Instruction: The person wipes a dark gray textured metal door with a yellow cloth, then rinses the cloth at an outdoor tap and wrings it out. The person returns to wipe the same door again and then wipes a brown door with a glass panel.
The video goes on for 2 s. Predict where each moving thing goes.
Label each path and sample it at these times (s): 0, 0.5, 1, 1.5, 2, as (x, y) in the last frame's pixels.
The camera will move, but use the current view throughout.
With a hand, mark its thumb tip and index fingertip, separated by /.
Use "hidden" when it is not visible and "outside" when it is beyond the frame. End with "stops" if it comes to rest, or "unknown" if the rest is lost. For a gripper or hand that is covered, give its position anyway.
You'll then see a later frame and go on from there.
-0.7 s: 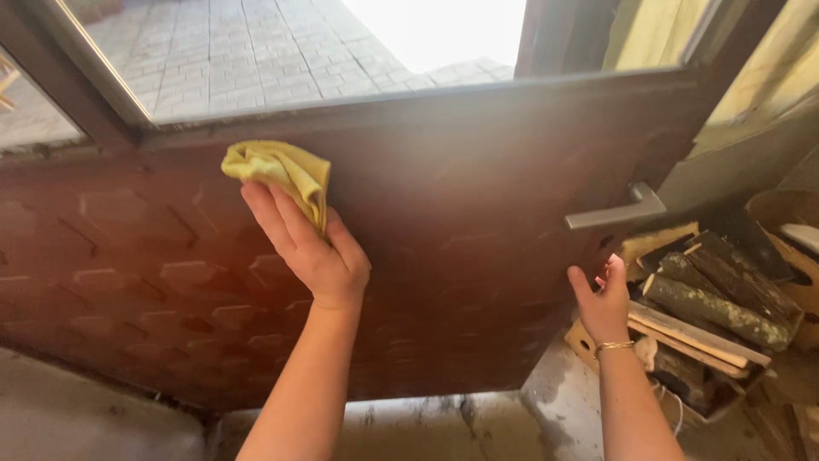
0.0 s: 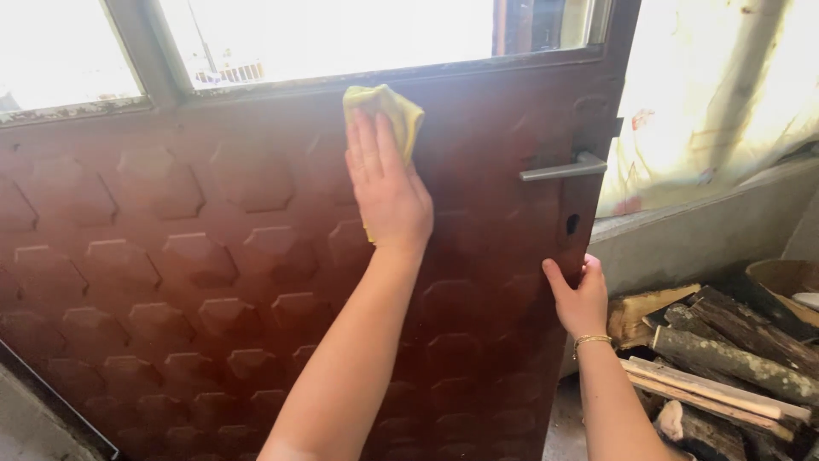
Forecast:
yellow cloth: (384, 134) (452, 141) (517, 155) (483, 182) (304, 99)
left hand: (403, 158)/(380, 120) (459, 161)/(471, 118) (523, 174)/(544, 136) (478, 192)/(509, 169) (283, 154)/(288, 92)
right hand: (545, 264)/(571, 263) (521, 262)/(545, 257) (545, 243)/(567, 237) (568, 229)/(593, 227) (591, 232)/(615, 225)

